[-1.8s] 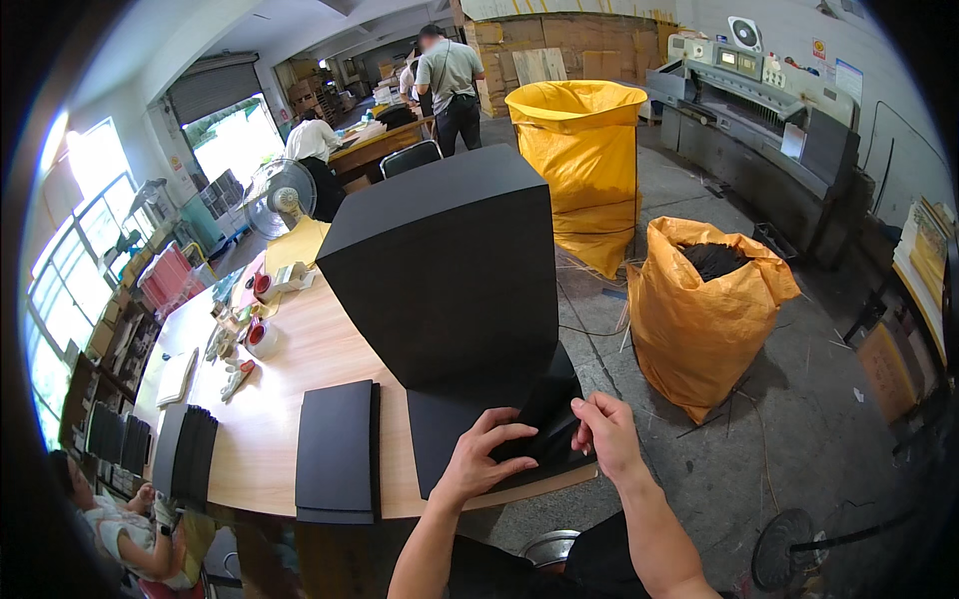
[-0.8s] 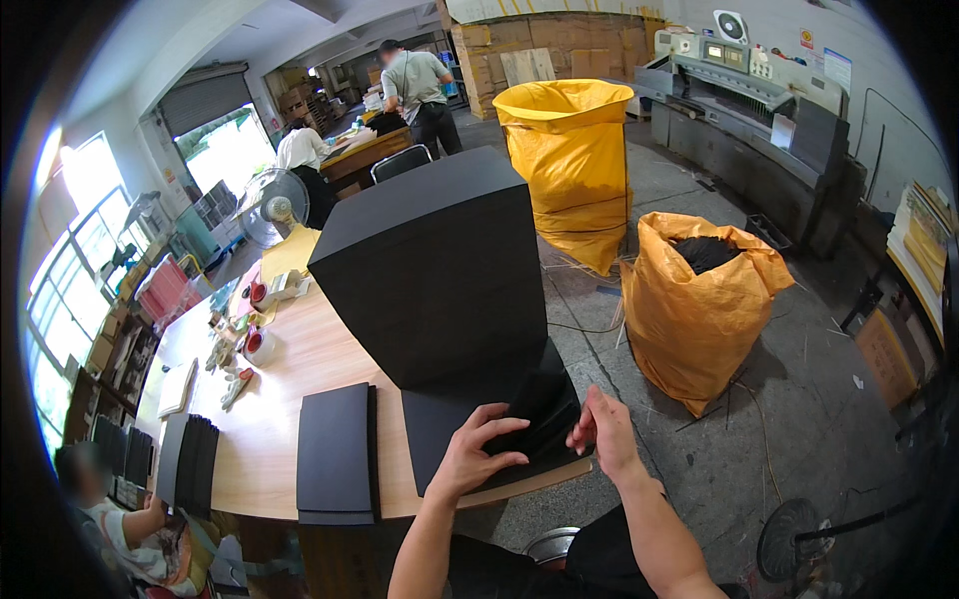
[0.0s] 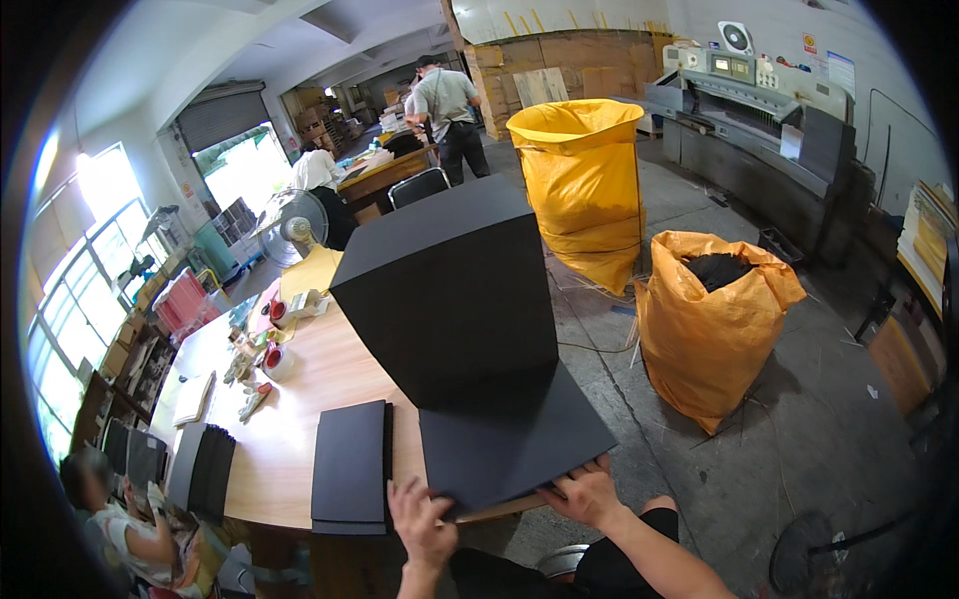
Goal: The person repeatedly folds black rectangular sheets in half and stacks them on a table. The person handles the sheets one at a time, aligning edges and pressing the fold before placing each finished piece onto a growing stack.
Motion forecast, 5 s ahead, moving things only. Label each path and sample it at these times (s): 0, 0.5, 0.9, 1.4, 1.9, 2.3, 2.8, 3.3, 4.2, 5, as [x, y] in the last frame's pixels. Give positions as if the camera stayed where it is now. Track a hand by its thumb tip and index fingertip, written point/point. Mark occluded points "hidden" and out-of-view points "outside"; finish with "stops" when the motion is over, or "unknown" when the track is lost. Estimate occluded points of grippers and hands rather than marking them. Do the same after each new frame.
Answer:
bunch of black sheets: [509, 436] [522, 462] [353, 486] [347, 469] stops
left hand: [447, 522]/[450, 505] [473, 517]/[478, 503] [348, 552]/[339, 534] [350, 520]/[356, 516] [342, 520]/[354, 521] [510, 467]/[507, 456] [524, 459]/[524, 445] [530, 477]/[530, 446] [528, 462]/[532, 439] [537, 476]/[537, 441]
right hand: [542, 495]/[542, 472] [549, 488]/[549, 466] [545, 487]/[542, 460] [547, 487]/[545, 459] [575, 476]/[581, 463] [598, 453]/[617, 459] [560, 420]/[579, 435] [573, 410]/[580, 434] stops

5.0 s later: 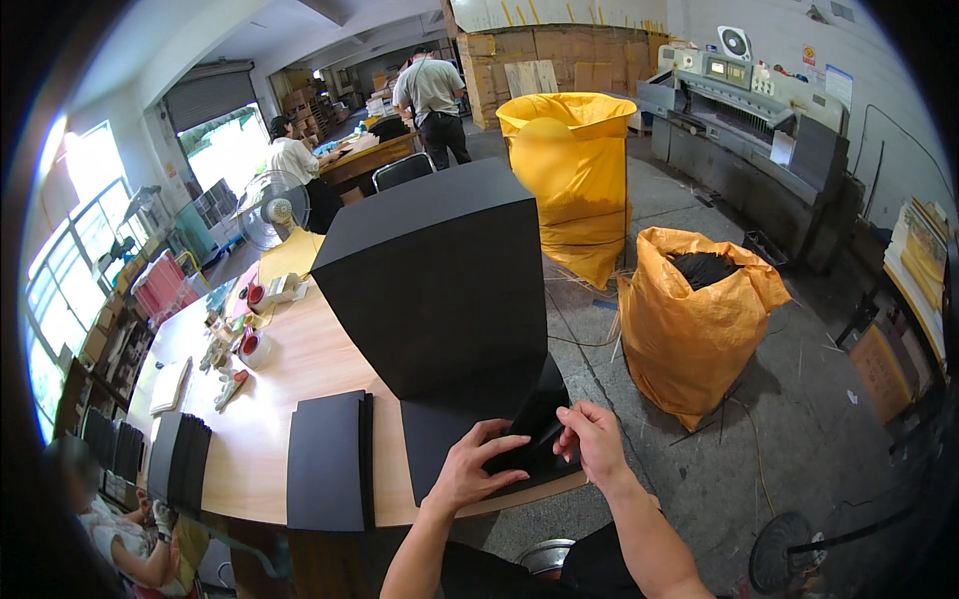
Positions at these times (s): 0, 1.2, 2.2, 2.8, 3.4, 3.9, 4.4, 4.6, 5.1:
bunch of black sheets: [481, 430] [503, 456] [324, 456] stops
left hand: [527, 473]/[527, 437] [447, 534]/[435, 531] [326, 498]/[334, 495] [503, 456]/[502, 448] [519, 471]/[511, 445] [516, 470]/[510, 441] [518, 476]/[516, 443] [514, 462]/[514, 435] [519, 468]/[517, 435]
right hand: [561, 408]/[569, 431] [538, 492]/[533, 474] [542, 484]/[524, 460] [588, 449]/[605, 462] [556, 409]/[570, 432] [567, 405]/[576, 432] [564, 404]/[575, 429] stops

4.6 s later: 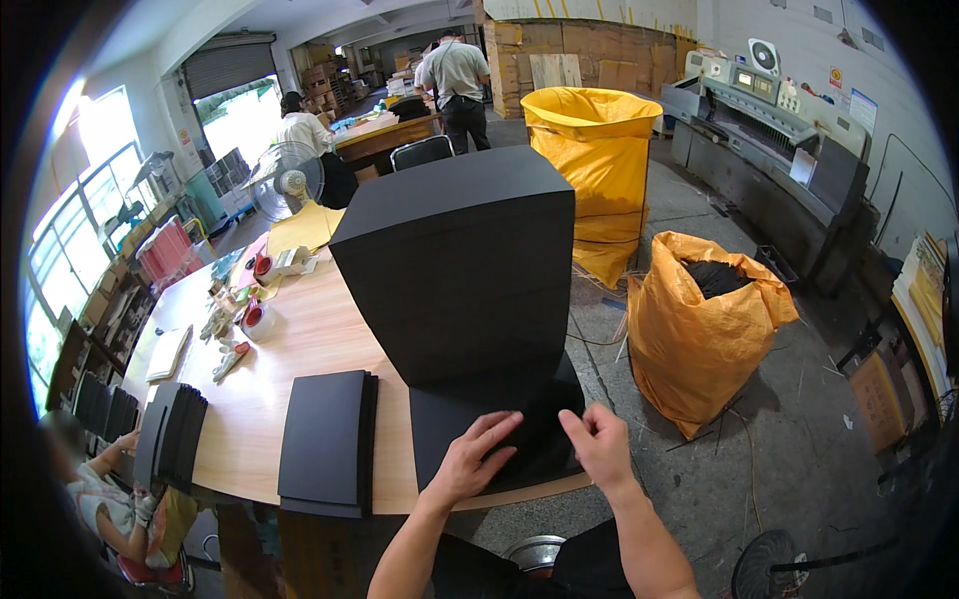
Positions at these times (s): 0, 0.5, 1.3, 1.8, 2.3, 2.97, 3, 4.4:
bunch of black sheets: [491, 424] [491, 424] [500, 421] [512, 448] [450, 465] [318, 439] stops
left hand: [522, 458]/[523, 430] [526, 465]/[527, 431] [528, 486]/[552, 458] [450, 524]/[444, 518] [400, 528]/[399, 515] [311, 497]/[322, 498] [313, 498]/[326, 502] [526, 470]/[525, 438]
right hand: [570, 410]/[582, 435] [574, 409]/[581, 433] [533, 498]/[538, 473] [535, 495]/[534, 470] [539, 491]/[530, 464] [537, 491]/[533, 455] [543, 489]/[543, 453] [578, 408]/[585, 432]

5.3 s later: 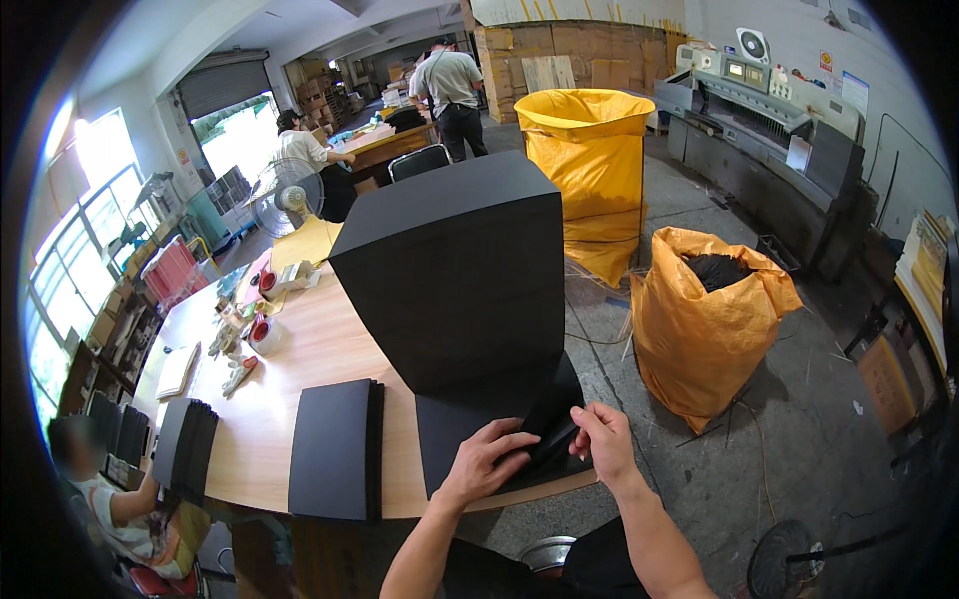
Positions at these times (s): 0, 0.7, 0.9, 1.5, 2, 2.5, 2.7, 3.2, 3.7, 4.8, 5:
bunch of black sheets: [498, 424] [499, 424] [498, 425] [500, 425] [510, 430] [508, 462] [372, 471] [328, 440] stops
left hand: [530, 458]/[535, 433] [538, 474]/[539, 440] [536, 473]/[535, 437] [537, 473]/[536, 439] [426, 505]/[434, 490] [457, 518]/[456, 499] [356, 540]/[352, 523] [322, 489]/[336, 489] [525, 456]/[526, 448] [534, 463]/[531, 430] [538, 472]/[537, 434]
right hand: [575, 409]/[583, 433] [579, 408]/[585, 429] [580, 407]/[587, 430] [557, 473]/[563, 460] [540, 499]/[539, 474] [554, 489]/[545, 468] [548, 488]/[536, 460] [551, 487]/[542, 459] [601, 450]/[618, 460] [577, 415]/[587, 440] [575, 411]/[586, 434]

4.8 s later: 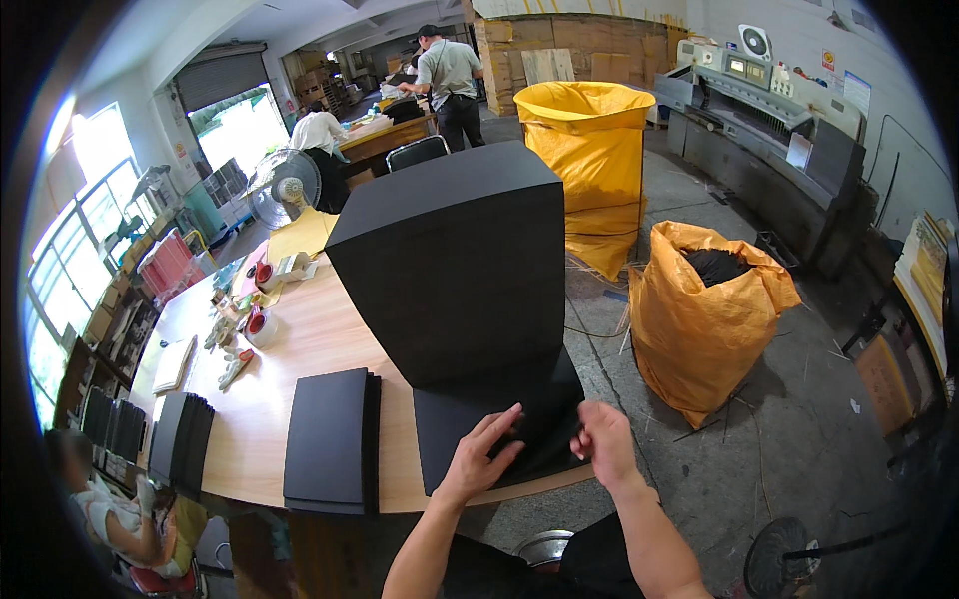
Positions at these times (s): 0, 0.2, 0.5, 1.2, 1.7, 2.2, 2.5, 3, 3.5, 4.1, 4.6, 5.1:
bunch of black sheets: [496, 419] [495, 420] [493, 419] [494, 418] [495, 420] [502, 419] [517, 440] [460, 468] [322, 444] stops
left hand: [531, 457]/[527, 424] [535, 466]/[533, 428] [535, 469]/[529, 427] [532, 458]/[533, 426] [535, 466]/[535, 427] [483, 481]/[506, 455] [450, 520]/[454, 508] [406, 530]/[403, 512] [318, 502]/[324, 497] [517, 451]/[518, 443] [525, 458]/[521, 438] [527, 468]/[522, 436]
right hand: [574, 409]/[584, 434] [572, 404]/[584, 428] [578, 403]/[586, 431] [572, 407]/[578, 431] [577, 409]/[582, 429] [537, 494]/[535, 463] [545, 491]/[541, 467] [549, 485]/[538, 461] [548, 483]/[533, 452] [595, 448]/[611, 459] [568, 412]/[583, 436] [583, 402]/[590, 430]

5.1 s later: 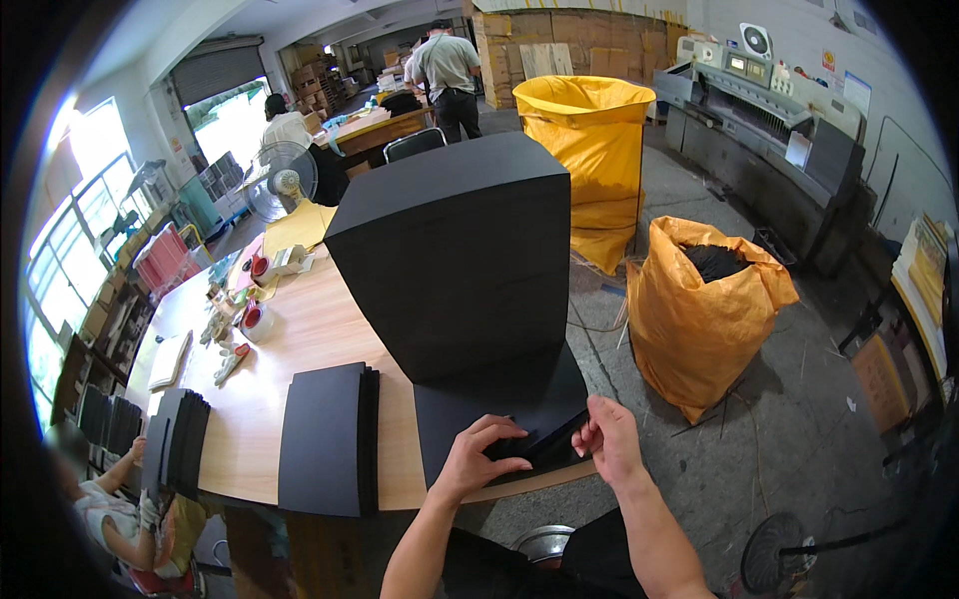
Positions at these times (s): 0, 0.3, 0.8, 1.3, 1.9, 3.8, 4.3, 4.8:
bunch of black sheets: [498, 415] [496, 414] [498, 415] [496, 415] [498, 416] [320, 424] stops
left hand: [530, 464]/[525, 431] [531, 459]/[528, 424] [529, 448]/[528, 419] [527, 453]/[528, 421] [532, 461]/[533, 426] [307, 480]/[323, 489] [523, 447]/[524, 440] [532, 463]/[529, 434]
right hand: [587, 398]/[594, 426] [575, 401]/[588, 427] [573, 406]/[585, 430] [576, 407]/[584, 430] [578, 436]/[593, 443] [561, 468]/[564, 442] [598, 440]/[614, 452] [568, 406]/[582, 425]

